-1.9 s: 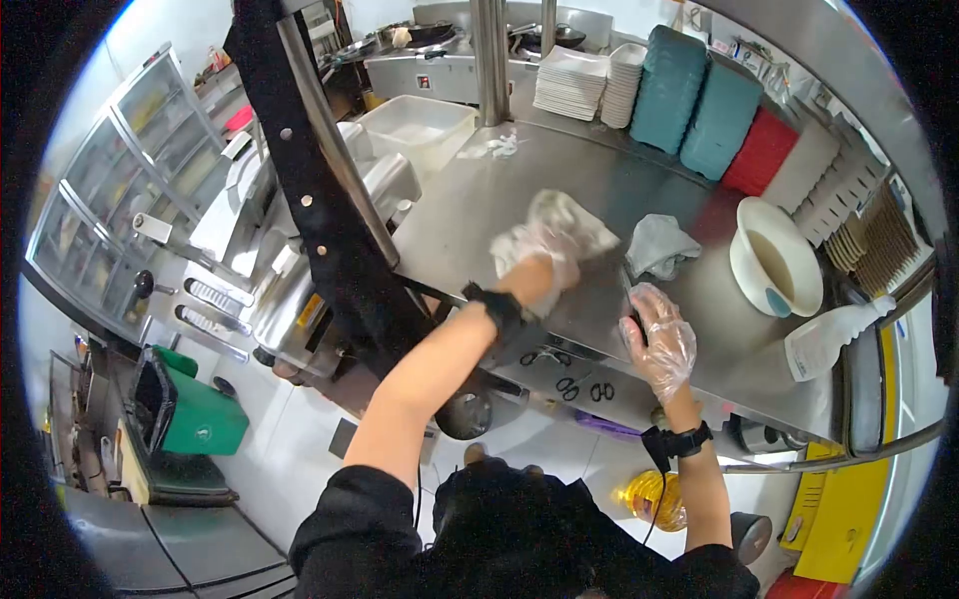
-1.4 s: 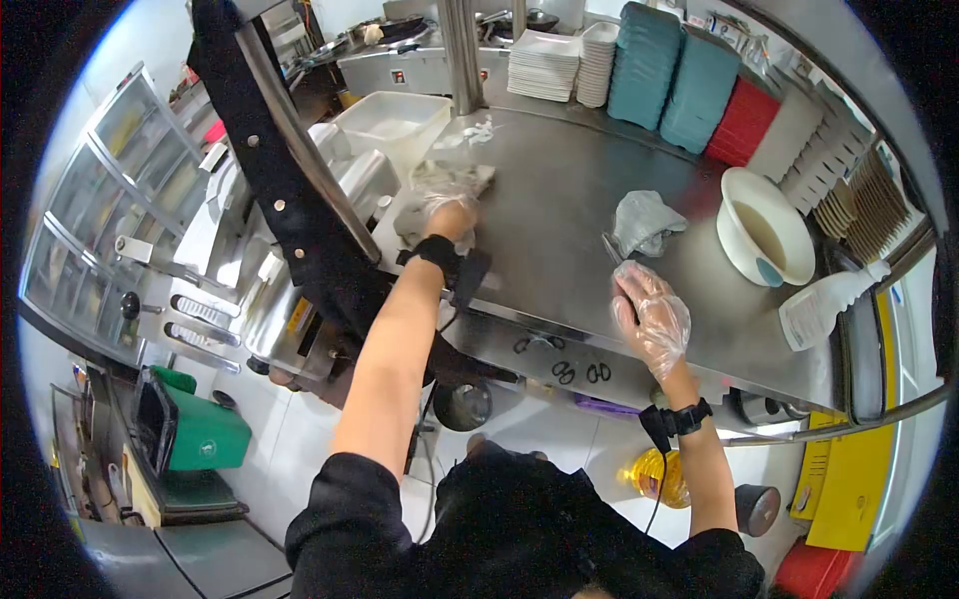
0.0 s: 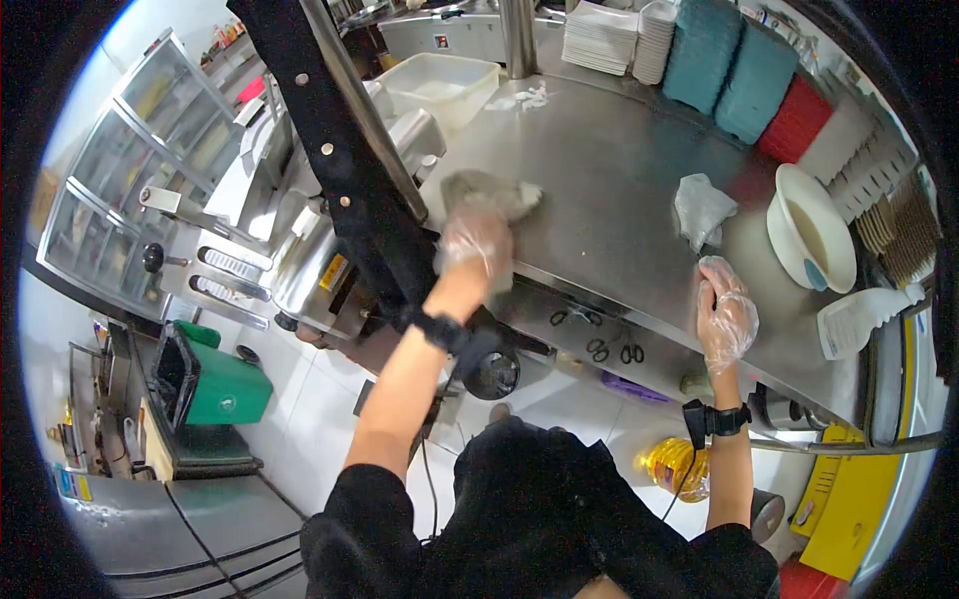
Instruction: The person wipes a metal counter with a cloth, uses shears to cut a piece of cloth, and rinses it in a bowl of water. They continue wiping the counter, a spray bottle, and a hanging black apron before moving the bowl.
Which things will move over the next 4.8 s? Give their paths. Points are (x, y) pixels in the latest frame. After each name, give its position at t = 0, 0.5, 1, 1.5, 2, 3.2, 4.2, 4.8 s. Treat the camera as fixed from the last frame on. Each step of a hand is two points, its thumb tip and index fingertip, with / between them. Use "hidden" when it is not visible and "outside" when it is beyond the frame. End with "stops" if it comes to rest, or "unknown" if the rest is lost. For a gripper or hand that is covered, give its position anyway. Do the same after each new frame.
off-white cloth: (485, 210) (486, 237) (599, 269) (688, 265) (594, 268) (624, 259) (628, 145) (576, 91)
left hand: (495, 239)/(489, 234) (486, 260)/(487, 225) (601, 302)/(608, 264) (671, 343)/(666, 283) (482, 306)/(478, 285) (476, 290)/(482, 276) (511, 200)/(503, 180) (512, 200)/(506, 181)
right hand: (710, 284)/(706, 268) (721, 292)/(717, 277) (670, 316)/(697, 272) (673, 307)/(688, 276) (608, 293)/(568, 259) (632, 290)/(595, 270) (614, 149)/(630, 128) (568, 103)/(572, 82)

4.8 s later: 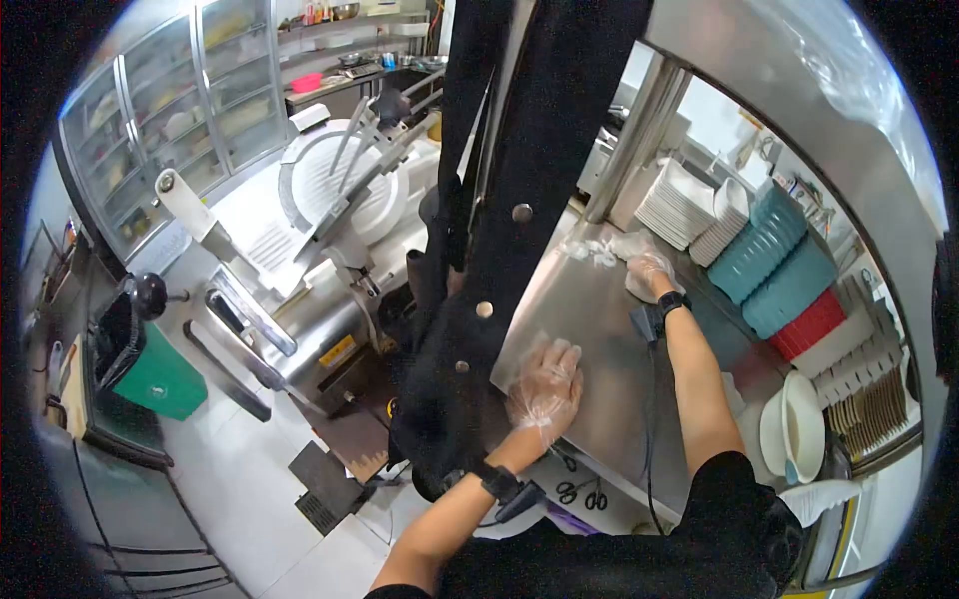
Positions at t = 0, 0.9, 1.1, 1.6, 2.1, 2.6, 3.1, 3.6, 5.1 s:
off-white cloth: (640, 255) (615, 293) (616, 265) (598, 244) (603, 259) (598, 257) (591, 230) (628, 250) (632, 247)
left hand: (577, 373)/(576, 351) (583, 380)/(584, 360) (584, 375)/(584, 351) (574, 301)/(568, 284) (579, 301)/(565, 265) (581, 298)/(562, 268) (587, 310)/(559, 268) stops
right hand: (630, 265)/(638, 243) (595, 301)/(594, 275) (598, 272)/(592, 250) (583, 252)/(565, 229) (597, 270)/(570, 253) (601, 262)/(569, 246) (583, 230)/(563, 213) (623, 247)/(615, 239) (627, 241)/(613, 233)

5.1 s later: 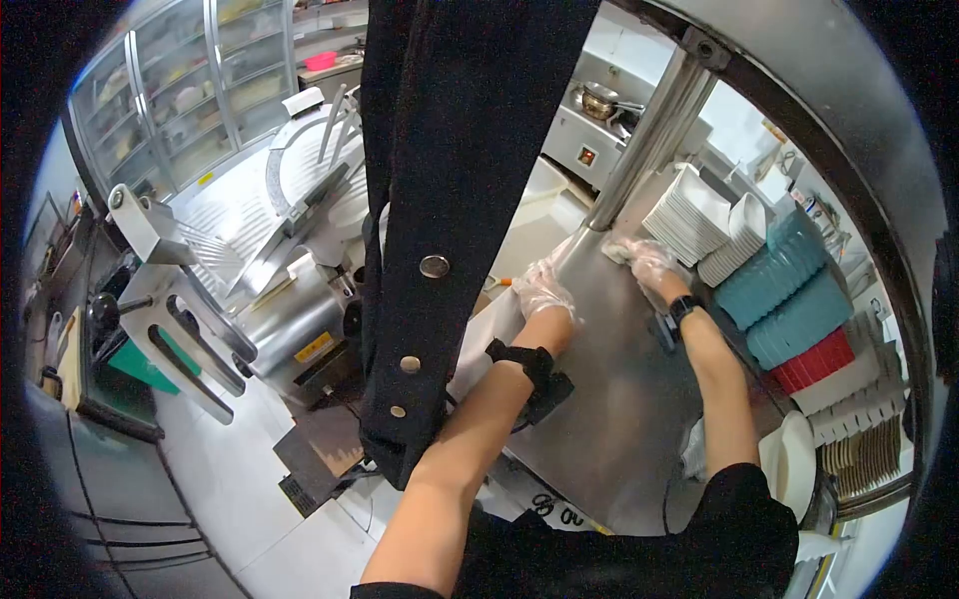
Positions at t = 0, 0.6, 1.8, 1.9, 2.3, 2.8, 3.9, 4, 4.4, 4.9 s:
off-white cloth: (635, 259) (621, 330) (600, 410) (599, 405) (605, 422) (516, 382) (575, 273) (578, 258) (581, 235) (610, 251)
left hand: (583, 326)/(551, 279) (560, 339)/(557, 308) (592, 440)/(622, 372) (601, 440)/(628, 382) (602, 446)/(620, 412) (543, 407)/(547, 371) (583, 285)/(586, 270) (582, 271)/(581, 261) (584, 244)/(580, 242) (616, 265)/(614, 263)
right hand: (631, 252)/(616, 242) (612, 334)/(583, 315) (699, 507)/(709, 488) (706, 518)/(721, 501) (688, 527)/(709, 507) (689, 529)/(707, 511) (647, 515)/(674, 494) (648, 514)/(675, 495) (649, 515)/(674, 503) (653, 515)/(676, 503)

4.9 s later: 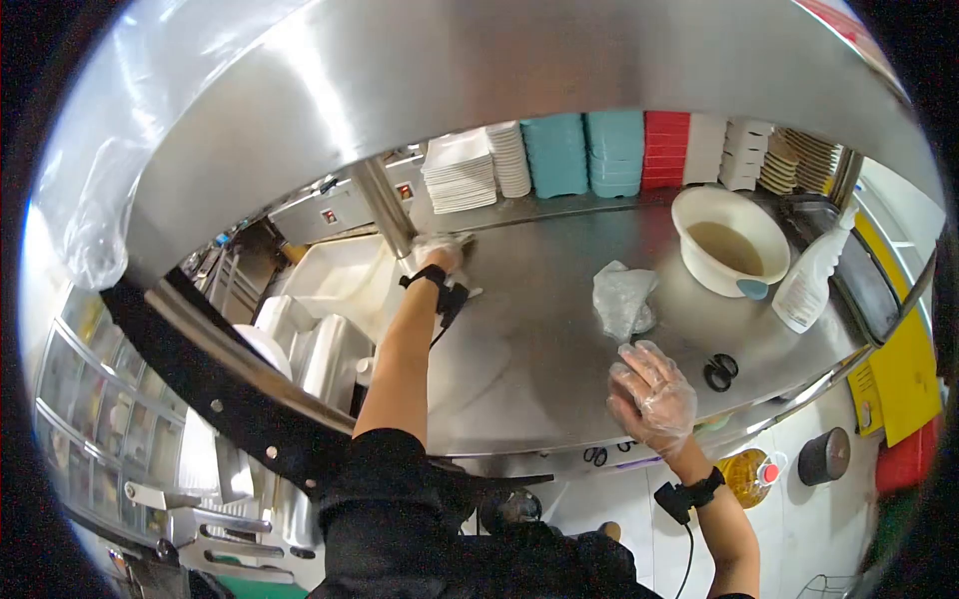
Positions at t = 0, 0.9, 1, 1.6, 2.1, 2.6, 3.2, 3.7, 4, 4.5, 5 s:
off-white cloth: (442, 252) (515, 274) (488, 265) (442, 250) (556, 273) (440, 273) (606, 227) (516, 272) (461, 315) (436, 404) (589, 398)
gray cloth: (623, 298) (623, 298) (623, 298) (623, 298) (623, 298) (623, 298) (623, 298) (623, 298) (623, 298) (600, 306) (669, 322)
black-handled shears: (712, 367) (712, 367) (712, 367) (712, 367) (712, 367) (712, 367) (712, 367) (685, 342) (717, 344) (738, 367) (738, 367)
left hand: (454, 256)/(455, 255) (521, 274)/(524, 262) (497, 268)/(491, 261) (449, 252)/(449, 251) (557, 278)/(567, 265) (455, 277)/(452, 275) (615, 241)/(619, 231) (516, 283)/(529, 264) (468, 324)/(467, 309) (464, 407)/(428, 380) (620, 410)/(586, 375)
right hand: (617, 400)/(621, 375) (629, 391)/(634, 366) (631, 390)/(636, 365) (629, 391)/(635, 370) (632, 392)/(635, 371) (696, 361)/(701, 342) (696, 359)/(701, 342) (699, 359)/(698, 345) (716, 353)/(718, 332) (610, 325)/(604, 299) (692, 326)/(686, 301)

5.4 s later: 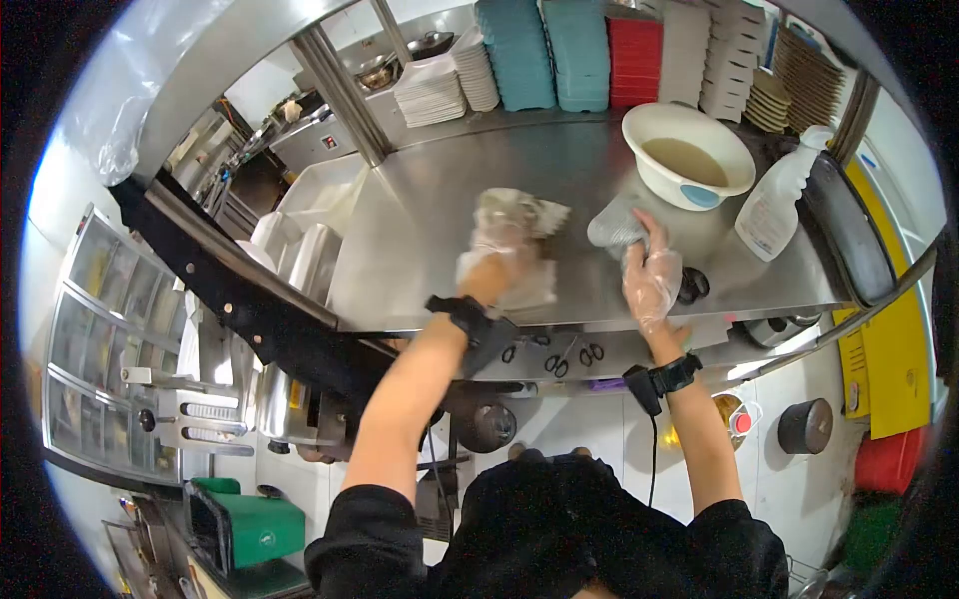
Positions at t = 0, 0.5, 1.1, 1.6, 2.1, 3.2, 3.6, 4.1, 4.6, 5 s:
off-white cloth: (512, 237) (394, 192) (587, 131) (559, 178) (518, 250) (571, 282) (421, 286) (511, 295) (430, 357) (430, 371)
gray cloth: (619, 226) (623, 244) (619, 252) (621, 248) (550, 168) (424, 211) stops
black-handled shears: (689, 282) (689, 282) (689, 282) (689, 282) (689, 282) (670, 272) (667, 303) (575, 242) (466, 265) (465, 275)
left hand: (523, 254)/(519, 221) (408, 200)/(405, 202) (586, 153)/(589, 148) (552, 200)/(584, 184) (534, 268)/(546, 227) (577, 324)/(602, 290) (412, 308)/(412, 288) (511, 338)/(527, 306) (430, 394)/(425, 371) (423, 399)/(411, 369)
right hand: (637, 241)/(637, 210) (635, 257)/(636, 227) (639, 262)/(639, 230) (632, 259)/(633, 227) (552, 162)/(564, 140) (660, 309)/(666, 267) (675, 321)/(662, 296) (588, 246)/(576, 234) (482, 282)/(466, 266) (493, 311)/(468, 268)

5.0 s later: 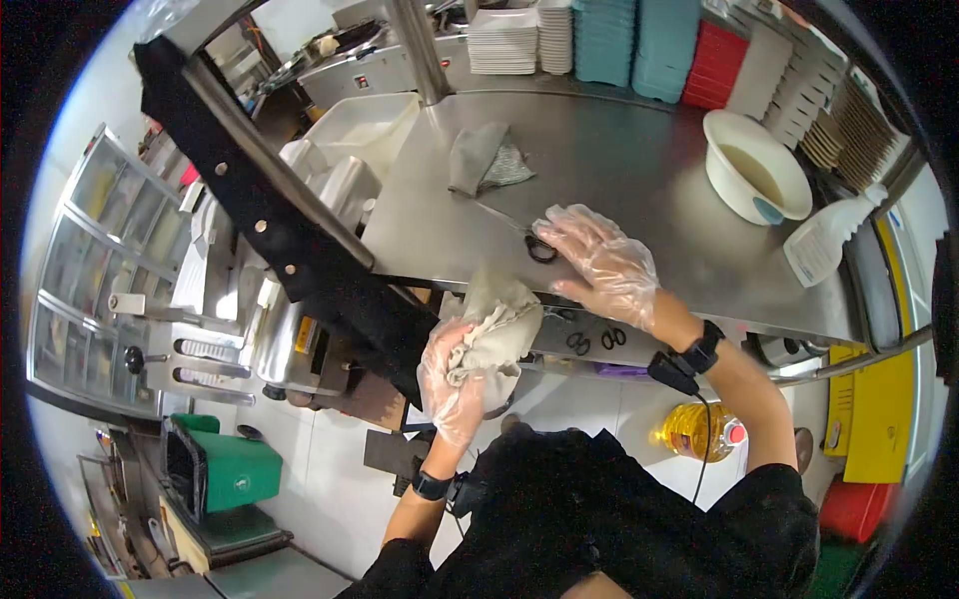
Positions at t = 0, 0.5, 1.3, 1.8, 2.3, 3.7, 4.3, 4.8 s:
off-white cloth: (496, 332) (580, 150) (723, 285) (676, 299) (613, 297) (512, 499) (518, 466) (529, 458)
white bowl with blue handles: (755, 168) (755, 168) (755, 168) (722, 166) (734, 261) (566, 440) (548, 437) (526, 440)
left hand: (482, 362)/(474, 328) (593, 146)/(587, 127) (725, 316)/(747, 297) (668, 333)/(695, 322) (593, 326)/(626, 319) (502, 499)/(492, 493) (508, 467)/(502, 461) (523, 457)/(520, 453)
right hand: (564, 277)/(547, 227) (763, 287)/(761, 266) (773, 196)/(754, 191) (743, 202)/(738, 198) (767, 348)/(779, 328) (602, 449)/(605, 447) (572, 441)/(576, 440) (549, 442)/(555, 439)

